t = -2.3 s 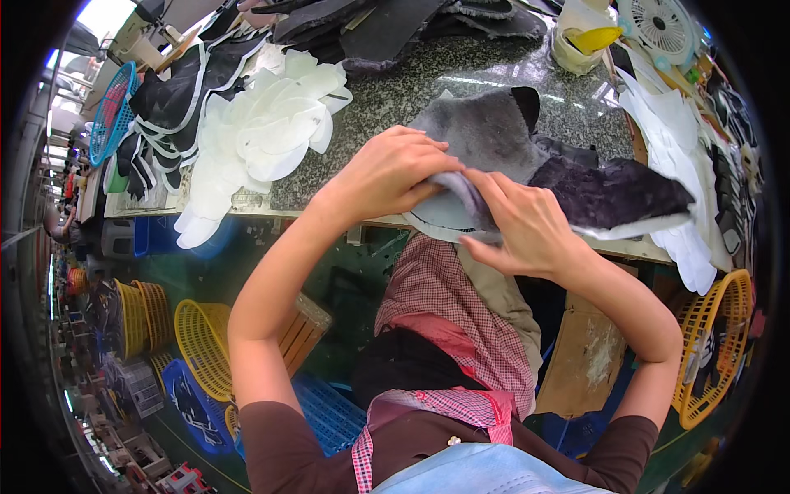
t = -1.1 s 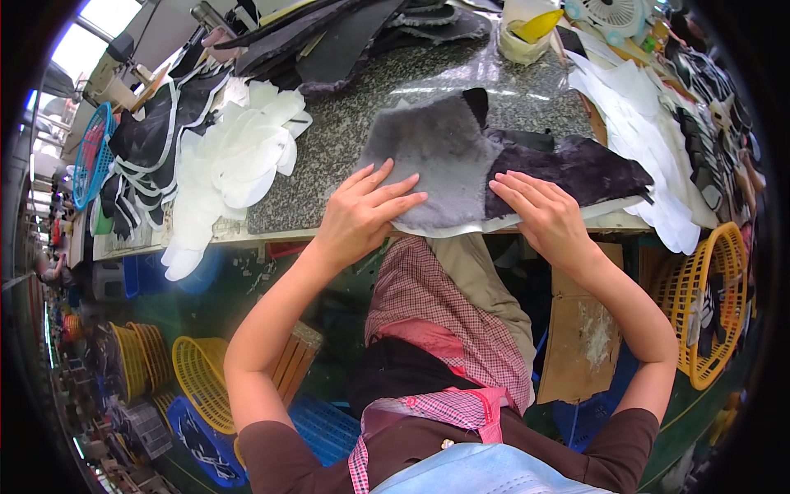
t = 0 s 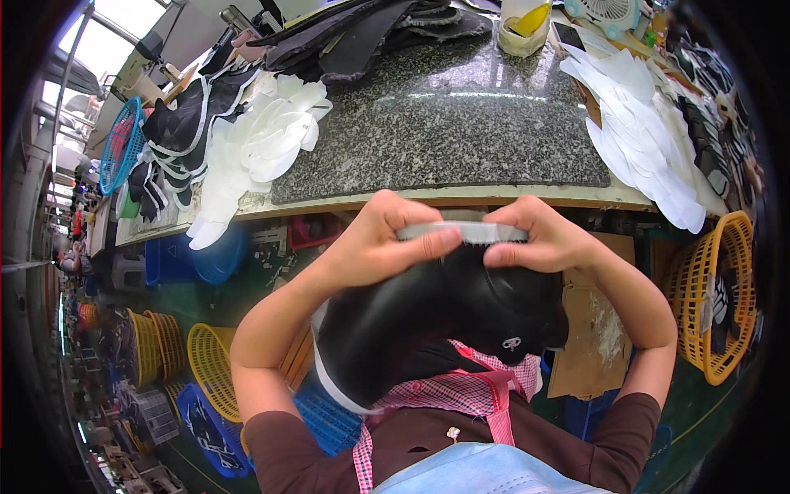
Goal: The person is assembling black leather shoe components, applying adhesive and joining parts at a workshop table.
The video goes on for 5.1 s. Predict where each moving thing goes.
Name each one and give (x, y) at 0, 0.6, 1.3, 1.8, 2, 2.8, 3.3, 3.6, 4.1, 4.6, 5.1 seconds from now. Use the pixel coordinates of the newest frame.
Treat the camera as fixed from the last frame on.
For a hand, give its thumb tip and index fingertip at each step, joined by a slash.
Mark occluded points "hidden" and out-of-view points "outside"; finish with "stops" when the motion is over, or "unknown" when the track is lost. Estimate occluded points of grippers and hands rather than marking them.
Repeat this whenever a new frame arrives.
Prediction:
black shoe upper with grey fur lining: (444, 296) (469, 170) (482, 178) (486, 191) (469, 248) (466, 360) (467, 359) (471, 366) stops
left hand: (455, 245)/(439, 256) (454, 224)/(446, 195) (440, 251)/(428, 240) (429, 249)/(413, 233) (423, 290)/(416, 272) (452, 333)/(452, 321) (459, 326)/(460, 326) (450, 324)/(451, 331) (462, 354)/(459, 355) (455, 341)/(453, 344) (457, 360)/(456, 350)
right hand: (482, 264)/(487, 254) (494, 164)/(484, 161) (516, 183)/(510, 183) (510, 214)/(547, 158) (474, 293)/(469, 251) (474, 329)/(472, 322) (474, 339)/(475, 315) (476, 354)/(473, 335) (481, 361)/(476, 343) (479, 358)/(478, 340) (471, 355)/(488, 341)

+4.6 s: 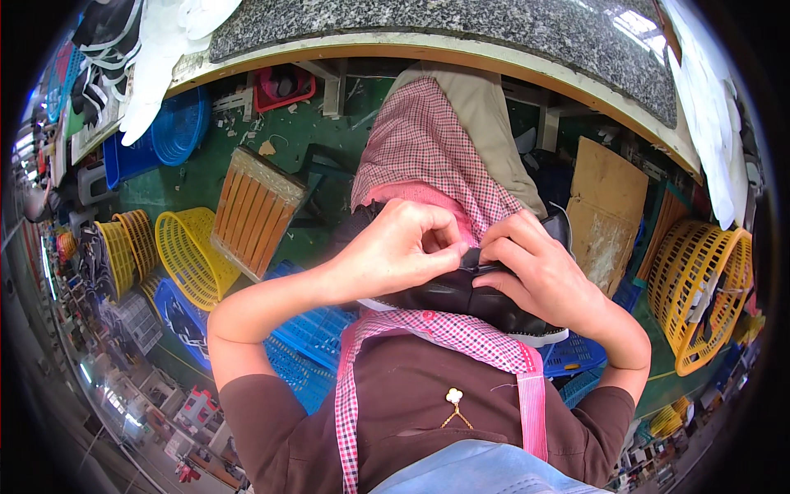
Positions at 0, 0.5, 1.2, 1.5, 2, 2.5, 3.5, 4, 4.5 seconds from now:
black shoe upper with grey fur lining: (467, 296) (472, 295) (477, 235) (480, 218) (479, 233) (481, 237) (477, 238) (473, 268) (475, 223)
left hand: (459, 254)/(455, 255) (458, 279)/(456, 263) (464, 185)/(455, 180) (472, 159)/(464, 148) (475, 175)/(470, 170) (474, 180)/(459, 173) (465, 172)/(457, 170) (471, 224)/(467, 216) (476, 149)/(469, 156)
right hand: (485, 282)/(491, 261) (476, 274)/(499, 260) (484, 187)/(522, 151) (491, 163)/(517, 116) (486, 181)/(489, 152) (487, 188)/(501, 166) (481, 200)/(490, 178) (484, 229)/(490, 211) (490, 163)/(506, 161)

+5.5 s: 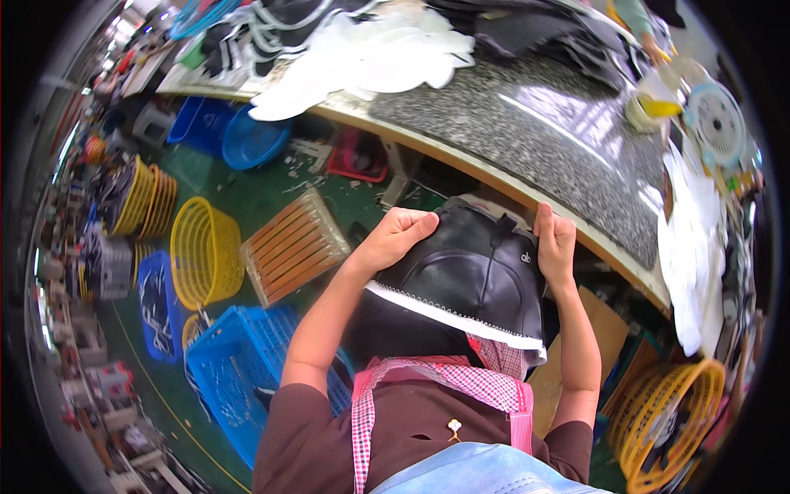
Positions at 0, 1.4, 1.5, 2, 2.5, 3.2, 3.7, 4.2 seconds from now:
black shoe upper with white trim: hidden hidden hidden outside outside (325, 7) outside outside
stack of black shoe uppers: (296, 19) (296, 19) (296, 19) (296, 19) (316, 1) (336, 23) (334, 10) (334, 10)
left hand: (435, 217)/(442, 243) (190, 281)/(172, 275) (193, 244)/(176, 236) (274, 42)/(271, 60) (287, 19)/(284, 32) (283, 37)/(283, 44) (345, 19)/outside outside
right hand: (539, 203)/(538, 235) (587, 248)/(583, 231) (589, 248)/(585, 231) (521, 172)/(507, 161) (459, 119)/(443, 106) (458, 114)/(447, 104) (452, 111)/(445, 102) (455, 118)/(447, 105)

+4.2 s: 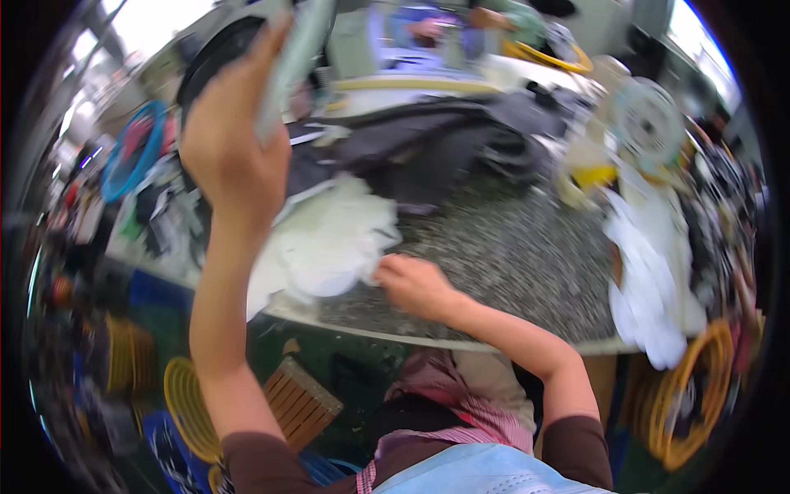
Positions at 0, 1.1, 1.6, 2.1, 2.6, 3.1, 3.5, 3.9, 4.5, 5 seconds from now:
black shoe upper with white trim: (253, 62) (479, 284) stops
white half-moon toe stiffener: hidden (649, 299) (661, 228) (442, 313) (392, 318) (399, 322) (421, 318) stops
yellow glue brush: (592, 177) (592, 177) (592, 177) (592, 177) (592, 177) (592, 177) (592, 177) (592, 170) (428, 279) (427, 258)
left hand: (292, 91)/(298, 52) (601, 355)/(617, 321) (608, 360)/(615, 336) (397, 349)/(397, 347) (374, 341)/(374, 335) (395, 324)/(403, 299) (410, 338)/(427, 313) (433, 328)/(444, 300) (401, 337)/(395, 334) (389, 341)/(396, 333)
right hand: (393, 295)/(381, 287) (650, 274)/(654, 271) (668, 241)/(661, 238) (459, 304)/(465, 302) (411, 310)/(423, 311) (429, 325)/(429, 315) (543, 248)/(547, 239) (596, 170)/(597, 171) (441, 273)/(441, 273) (440, 253)/(439, 256)

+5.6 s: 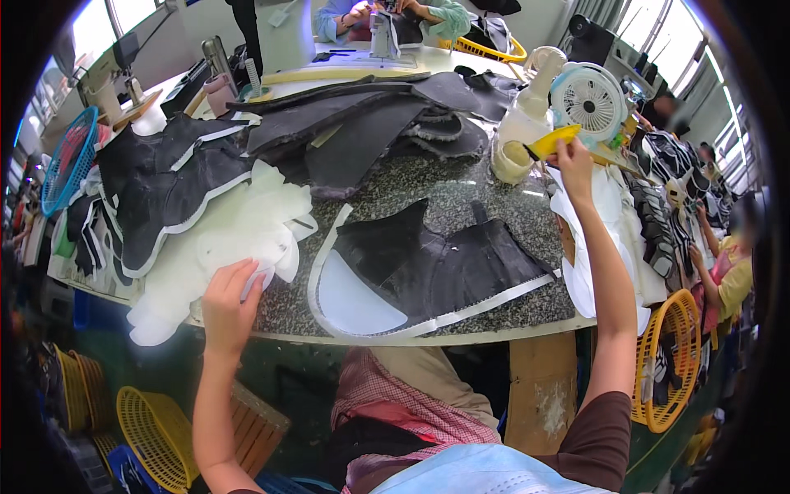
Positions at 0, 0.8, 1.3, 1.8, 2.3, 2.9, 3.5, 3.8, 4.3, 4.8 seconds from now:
yellow glue brush: (553, 141) (538, 146) stops
white notched heel stiffener: hidden (257, 236) (204, 226) (243, 191) (574, 180) (523, 242) (478, 299) (471, 305) (472, 304) (473, 298)
left hand: (258, 282)/(253, 266) (253, 248)/(248, 249) (187, 234)/(198, 232) (194, 204)/(217, 196) (500, 315)/(515, 278) (469, 301)/(479, 282) (449, 296)/(468, 277) (427, 309)/(466, 289) (449, 333)/(471, 295) (465, 305)/(471, 278)
right hand: (557, 137)/(555, 143) (295, 289)/(281, 269) (289, 281)/(273, 263) (331, 198)/(295, 242) (576, 222)/(568, 200) (544, 254)/(537, 248) (503, 289)/(492, 285) (497, 294)/(485, 286) (482, 332)/(483, 293) (484, 305)/(481, 286)

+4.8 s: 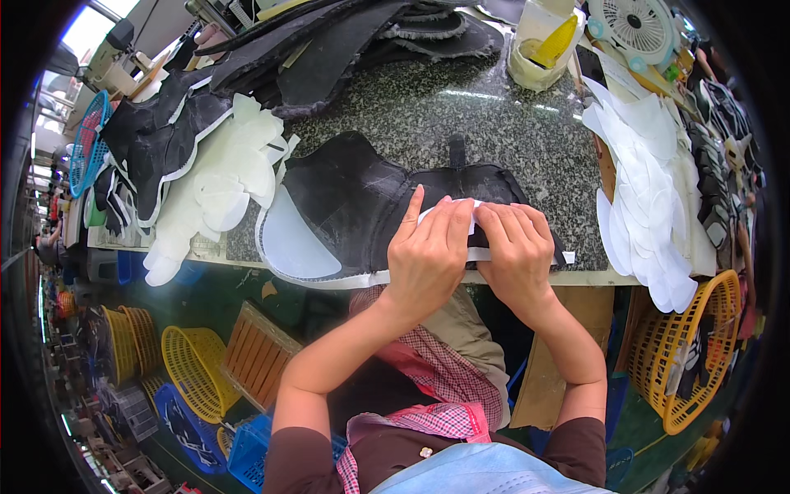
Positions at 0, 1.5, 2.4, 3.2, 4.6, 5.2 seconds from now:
black shoe upper with white trim: (389, 210) (417, 201) (437, 115) (393, 390) (389, 349) (399, 340)
white half-moon toe stiffener: (294, 241) (294, 241) (316, 209) hidden hidden hidden
white notched heel stiffener: (472, 225) (481, 243) hidden hidden hidden hidden
left hand: (462, 232)/(468, 199) (432, 260)/(461, 237) (457, 172)/(455, 188) (380, 285)/(297, 210) (394, 272)/(382, 250) (392, 271)/(380, 249)
right hand: (488, 234)/(483, 210) (558, 234)/(519, 213) (610, 218)/(608, 225) (488, 309)/(486, 251) (396, 257)/(376, 230) (395, 260)/(387, 240)

